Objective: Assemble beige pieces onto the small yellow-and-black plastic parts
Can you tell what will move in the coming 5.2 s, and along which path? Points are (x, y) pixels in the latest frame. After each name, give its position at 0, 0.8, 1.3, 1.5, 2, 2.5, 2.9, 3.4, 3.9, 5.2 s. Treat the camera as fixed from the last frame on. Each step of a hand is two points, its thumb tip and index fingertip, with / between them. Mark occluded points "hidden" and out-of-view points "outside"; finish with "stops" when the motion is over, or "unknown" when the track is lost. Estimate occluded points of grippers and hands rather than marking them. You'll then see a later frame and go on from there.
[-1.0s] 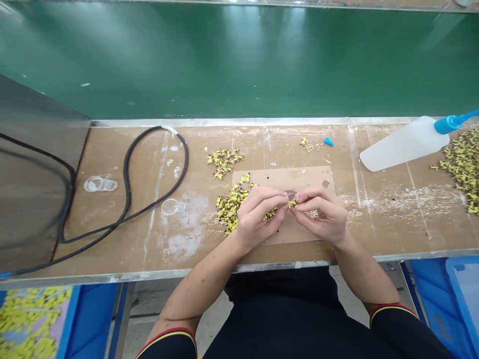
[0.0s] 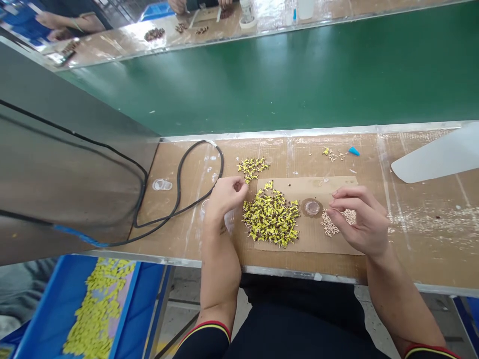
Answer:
small yellow-and-black plastic part: hidden hidden hidden (271, 189) (272, 184) (311, 212) (317, 218) (314, 217) (294, 193) (309, 207)
tiny beige piece: hidden hidden hidden (335, 216) (340, 205) (319, 212) (318, 219) (316, 219) (325, 207) (328, 209)
left hand: (246, 186)/(244, 193) (263, 178)/(266, 173) (271, 185)/(273, 185) (272, 188)/(273, 188) (270, 183)/(269, 181) (310, 215)/(314, 216) (318, 220)/(321, 227) (314, 218)/(316, 226) (295, 195)/(296, 183) (308, 209)/(311, 206)
right hand: (329, 209)/(330, 210) (345, 202)/(346, 203) (337, 221)/(334, 220) (339, 217)/(339, 225) (343, 204)/(340, 208) (323, 214)/(316, 215) (318, 222)/(318, 226) (315, 219)/(315, 221) (327, 207)/(326, 212) (327, 208)/(328, 211)

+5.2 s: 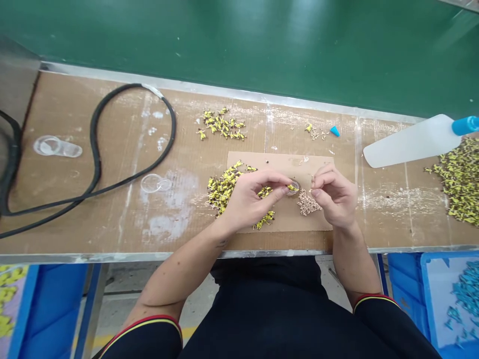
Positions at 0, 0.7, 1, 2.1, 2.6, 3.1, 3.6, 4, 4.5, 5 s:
small yellow-and-black plastic part: (290, 187) (296, 190) (296, 190) (295, 189) (293, 186) (294, 188) (296, 191) (297, 198) (295, 198) (202, 136)
tiny beige piece: (310, 190) (297, 188) (297, 187) (295, 189) (293, 188) (293, 189) hidden hidden hidden hidden
left hand: (289, 190)/(293, 187) (293, 193)/(296, 194) (292, 192)/(297, 194) (289, 194)/(298, 199) (288, 197)/(296, 203) (288, 194)/(295, 198) (294, 195)/(288, 194) (300, 205)/(290, 204) (295, 199)/(285, 201) (208, 135)/(213, 134)
right hand: (309, 189)/(311, 193) (298, 191)/(297, 195) (297, 191)/(297, 195) (296, 190)/(293, 193) (295, 189)/(293, 193) (295, 190)/(293, 193) (296, 196)/(300, 185) (296, 198)/(302, 185) (298, 197)/(300, 180) (311, 188)/(311, 180)

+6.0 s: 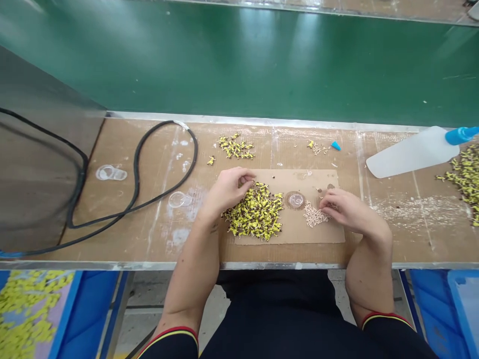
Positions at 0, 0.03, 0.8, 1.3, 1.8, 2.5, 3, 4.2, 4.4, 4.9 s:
small yellow-and-black plastic part: hidden hidden (247, 176) (281, 206) (303, 215) (297, 213) (280, 194) (271, 180) stops
tiny beige piece: hidden hidden (328, 206) (318, 202) (305, 216) (299, 213) (308, 199) (304, 197) stops
left hand: (252, 182)/(256, 180) (251, 182)/(256, 180) (248, 178)/(255, 174) (282, 201)/(289, 211) (304, 218)/(305, 224) (300, 211)/(297, 221) (280, 194)/(288, 197) (278, 183)/(277, 173) (279, 185)/(279, 178) (273, 183)/(279, 182)
right hand: (322, 207)/(322, 213) (322, 207)/(322, 212) (333, 208)/(333, 212) (320, 205)/(318, 208) (301, 222)/(302, 222) (299, 213)/(296, 217) (310, 201)/(308, 204) (305, 197)/(304, 202) stops

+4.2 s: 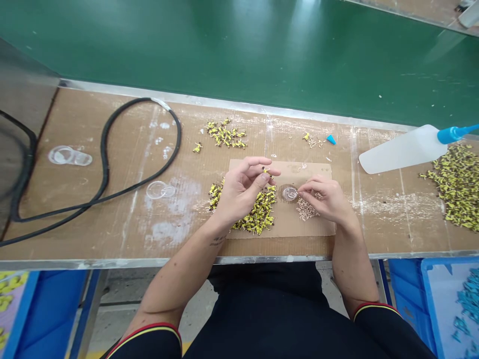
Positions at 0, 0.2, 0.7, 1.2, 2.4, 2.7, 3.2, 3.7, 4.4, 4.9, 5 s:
small yellow-and-black plastic part: (266, 173) (269, 174) (266, 176) (282, 191) (293, 196) (292, 200) (289, 196) (292, 196) (292, 200) (291, 204) (292, 203)
tiny beige piece: (298, 191) (298, 191) (299, 191) (307, 194) (294, 195) (294, 199) (290, 195) hidden hidden hidden hidden
left hand: (274, 175)/(273, 164) (274, 177)/(275, 171) (268, 175)/(274, 174) (286, 191)/(286, 190) (291, 200)/(294, 200) (290, 204)/(296, 204) (287, 198)/(287, 189) (295, 200)/(277, 181) (291, 204)/(286, 194) (290, 204)/(295, 202) (290, 204)/(295, 200)
right hand: (299, 191)/(298, 196) (299, 191)/(298, 196) (300, 191)/(299, 196) (308, 195)/(306, 198) (296, 200)/(296, 203) (293, 203)/(297, 207) (291, 197)/(293, 201) (293, 197)/(294, 201) (292, 203)/(297, 208) (292, 212)/(297, 212) (290, 211)/(297, 212)

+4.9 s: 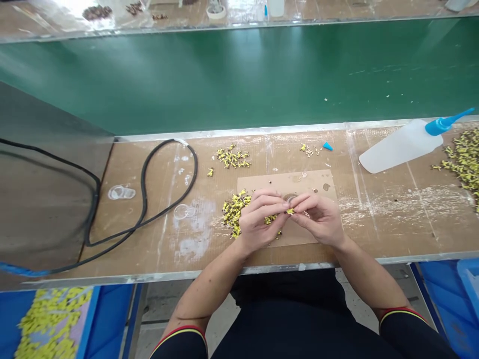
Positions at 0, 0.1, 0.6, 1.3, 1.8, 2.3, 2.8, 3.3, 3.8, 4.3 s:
small yellow-and-black plastic part: (290, 211) (291, 211) (290, 200) (222, 167) hidden hidden hidden hidden hidden hidden
tiny beige piece: hidden hidden hidden hidden hidden hidden hidden (315, 202) (317, 190) (315, 187)
left hand: (289, 212)/(292, 209) (290, 212)/(292, 208) (282, 202)/(285, 202) (220, 167)/(224, 166) (258, 189)/(259, 188) (257, 191)/(256, 193) (263, 195)/(267, 197) (275, 205)/(280, 210) (278, 212)/(284, 217) (275, 210)/(279, 214)
right hand: (292, 218)/(296, 218) (291, 218)/(296, 218) (295, 212)/(294, 203) (324, 190)/(322, 187) (322, 201)/(320, 208) (327, 193)/(323, 196) (321, 187)/(315, 188) (317, 201)/(315, 207) (321, 191)/(320, 196) (321, 187)/(317, 190)

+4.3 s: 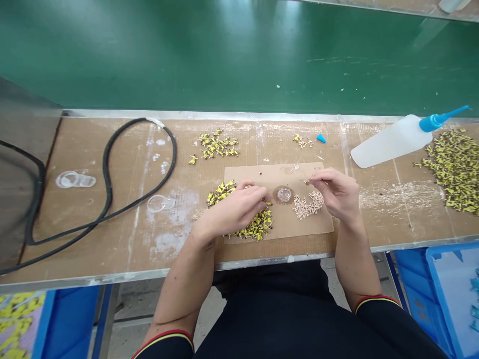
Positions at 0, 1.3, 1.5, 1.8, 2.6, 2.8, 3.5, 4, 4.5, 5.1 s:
small yellow-and-black plastic part: (268, 202) (273, 190) (260, 180) (260, 174) (267, 182) (267, 180) (288, 198) (288, 198) (287, 197) (284, 199)
tiny beige piece: (308, 181) (294, 192) (293, 191) (292, 192) (292, 191) (292, 191) (291, 194) (290, 196) (288, 195) hidden
left hand: (265, 203)/(270, 208) (273, 188)/(280, 192) (261, 180)/(265, 176) (262, 178)/(263, 168) (269, 182)/(266, 183) (269, 182)/(265, 178) (289, 203)/(282, 203) (290, 202)/(286, 203) (288, 200)/(286, 203) (281, 201)/(285, 204)
right hand: (314, 181)/(310, 184) (295, 192)/(292, 195) (296, 189)/(294, 194) (294, 190)/(291, 194) (294, 190)/(292, 195) (295, 190)/(293, 195) (292, 196)/(291, 199) (290, 199)/(289, 201) (289, 197)/(288, 201) (286, 199)/(286, 202)

